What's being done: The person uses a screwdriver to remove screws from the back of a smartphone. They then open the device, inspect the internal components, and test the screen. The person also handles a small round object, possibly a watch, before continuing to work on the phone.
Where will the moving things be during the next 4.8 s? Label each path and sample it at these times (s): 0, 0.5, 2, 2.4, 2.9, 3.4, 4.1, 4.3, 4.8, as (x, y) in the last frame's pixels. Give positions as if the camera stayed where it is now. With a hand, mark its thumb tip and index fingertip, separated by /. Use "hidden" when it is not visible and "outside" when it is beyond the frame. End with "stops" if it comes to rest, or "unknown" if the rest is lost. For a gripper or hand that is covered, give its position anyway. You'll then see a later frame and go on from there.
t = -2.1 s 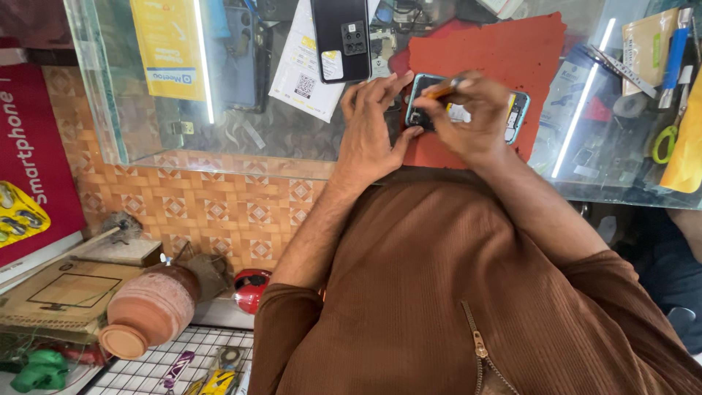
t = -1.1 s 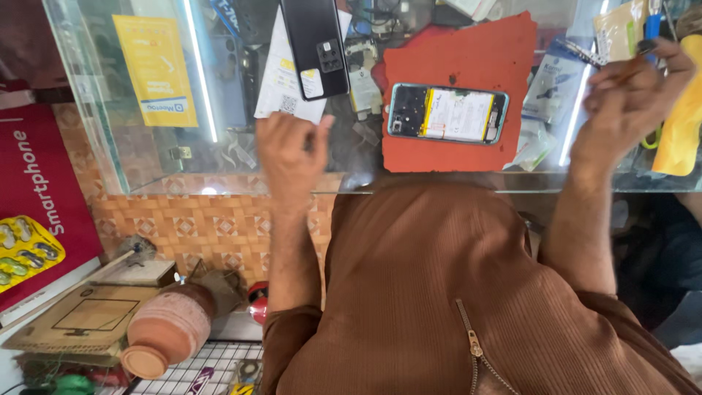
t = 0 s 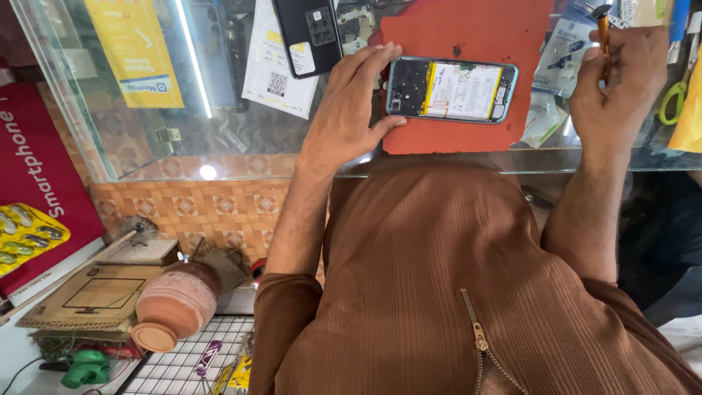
teal-edged smartphone: (451, 90) (454, 88) (458, 89) (459, 89) (459, 88) (468, 94) (460, 93) (464, 89) (517, 76)
orange precision screwdriver: (604, 46) (521, 55) (611, 40) (589, 33) (577, 34) (601, 52) stops
left hand: (404, 125)/(390, 48) (413, 129)/(379, 47) (413, 126)/(401, 62) (413, 127)/(399, 65) (413, 124)/(401, 63) (417, 129)/(403, 77) (412, 136)/(392, 68) (417, 127)/(382, 43) (521, 46)/(506, 9)
right hand: (600, 54)/(600, 49) (514, 58)/(593, 35) (589, 57)/(636, 19) (596, 60)/(589, 34) (581, 68)/(575, 37) (476, 133)/(518, 85) (492, 108)/(484, 81) (500, 107)/(496, 80) (508, 125)/(511, 113)

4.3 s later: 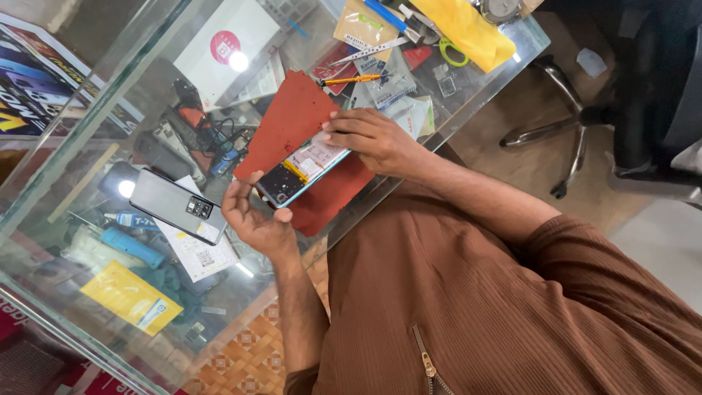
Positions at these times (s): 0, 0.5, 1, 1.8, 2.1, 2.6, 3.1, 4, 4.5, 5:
teal-edged smartphone: (304, 167) (325, 132) (348, 132) (366, 89) (406, 32) (445, 78) (398, 51) (301, 148) (293, 156) (305, 151)
left hand: (293, 218)/(237, 183) (307, 116)/(287, 100) (352, 114)/(334, 97) (373, 70)/(353, 52) outside (457, 52)/(442, 38) (409, 22)/(391, 1) (297, 127)/(282, 104) (286, 131)/(267, 101) (303, 131)/(287, 109)
right hand: (357, 144)/(328, 138) (361, 157)/(356, 148) (373, 124)/(374, 125) (377, 89)/(376, 91) (393, 38)/(394, 41) (430, 77)/(432, 81) (393, 49)/(396, 53) outside outside (629, 54)/(695, 13)

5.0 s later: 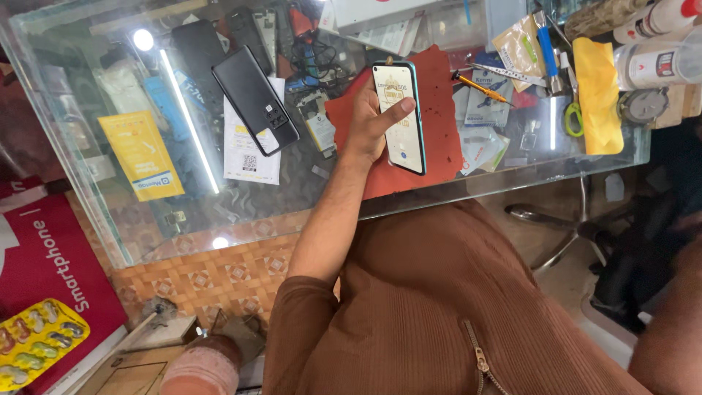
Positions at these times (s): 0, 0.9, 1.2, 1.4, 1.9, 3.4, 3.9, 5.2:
teal-edged smartphone: (399, 117) (396, 116) (398, 116) (400, 117) (406, 115) (400, 112) (403, 112) (389, 145)
left hand: (412, 101)/(404, 74) (411, 98)/(403, 70) (412, 101)/(404, 73) (412, 103)/(404, 74) (416, 96)/(411, 58) (414, 95)/(407, 65) (413, 90)/(406, 61) (374, 125)/(380, 118)
right hand: (672, 196)/outside (513, 101)/(543, 88) (512, 95)/(542, 81) (508, 90)/(539, 74) (503, 103)/(533, 88) (521, 109)/(545, 92) (491, 167)/(502, 155) (424, 205)/(448, 184)

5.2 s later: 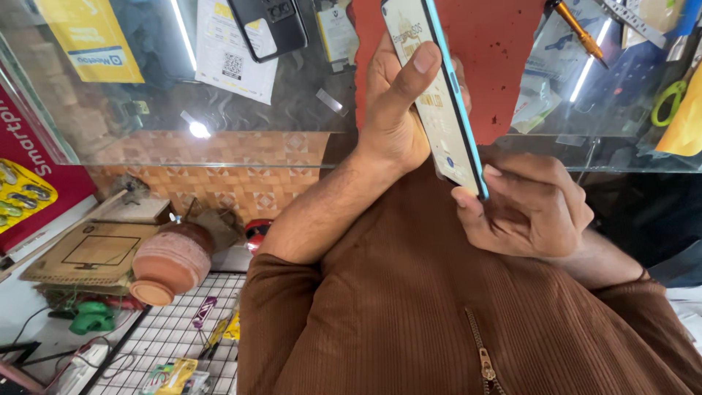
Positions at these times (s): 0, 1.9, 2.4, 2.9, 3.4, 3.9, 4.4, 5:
teal-edged smartphone: (437, 93) (471, 135) (468, 134) (473, 136) (478, 131) (478, 130) (483, 136) (484, 112)
yellow cloth: (686, 123) (688, 77) (690, 93) (694, 120) (693, 105) (681, 114) stops
left hand: (426, 59)/(433, 45) (479, 120)/(465, 86) (477, 119)/(465, 85) (483, 122)/(469, 75) (489, 115)/(478, 78) (486, 112)/(469, 73) (495, 121)/(477, 87) (474, 104)/(459, 59)
right hand: (456, 185)/(499, 169) (683, 107)/outside unknown

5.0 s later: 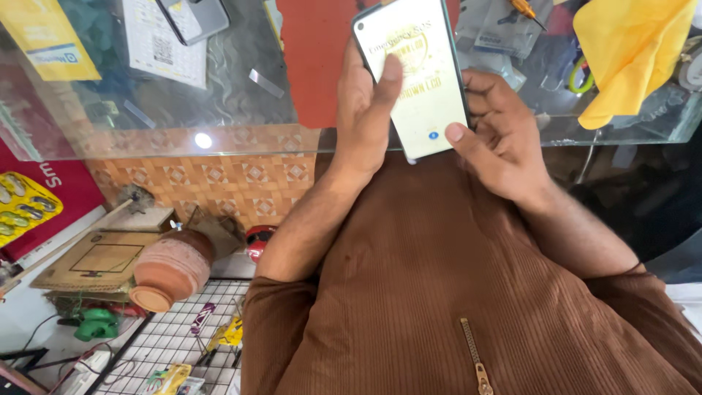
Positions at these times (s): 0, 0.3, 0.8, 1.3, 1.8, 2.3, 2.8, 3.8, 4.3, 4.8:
teal-edged smartphone: (415, 77) (402, 77) (417, 71) (424, 76) (422, 78) (428, 86) (421, 96) (374, 63) (373, 44) (369, 52)
left hand: (394, 64)/(386, 24) (344, 77)/(372, 33) (397, 124)/(379, 44) (403, 119)/(392, 53) (405, 132)/(384, 50) (418, 152)/(379, 59) (402, 171)/(382, 68) (367, 57)/outside (370, 25)/outside (385, 8)/outside
right hand: (452, 129)/(455, 75) (425, 138)/(433, 74) (442, 124)/(430, 66) (435, 99)/(440, 74) (442, 112)/(438, 73) (444, 141)/(446, 83) (449, 172)/(438, 102) (400, 142)/(389, 77) (394, 120)/(392, 56) (412, 83)/(410, 60)

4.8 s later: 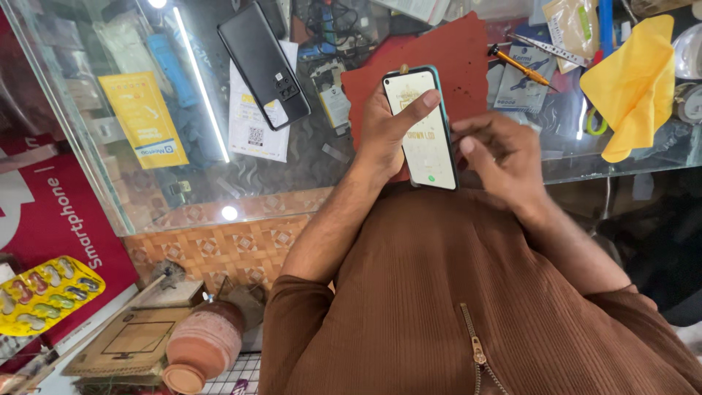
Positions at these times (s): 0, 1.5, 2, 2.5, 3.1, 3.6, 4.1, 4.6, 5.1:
teal-edged smartphone: (420, 127) (419, 131) (418, 126) (423, 123) (423, 124) (440, 124) (441, 123) (437, 122) (431, 118)
orange precision screwdriver: (523, 68) (523, 68) (523, 68) (514, 70) (546, 69) (555, 100) (526, 104) (530, 118) (516, 144)
left hand: (433, 96)/(422, 81) (346, 159)/(379, 94) (428, 164)/(417, 124) (429, 155)/(416, 106) (427, 157)/(411, 103) (438, 154)/(429, 104) (439, 153)/(432, 105) (433, 152)/(429, 104) (427, 149)/(421, 103)
right hand: (459, 147)/(455, 130) (455, 155)/(440, 125) (445, 135)/(426, 107) (521, 89)/(529, 68) (543, 82)/(551, 80) (533, 110)/(611, 88) (510, 111)/(563, 98) (509, 124)/(568, 110) (501, 149)/(548, 134)

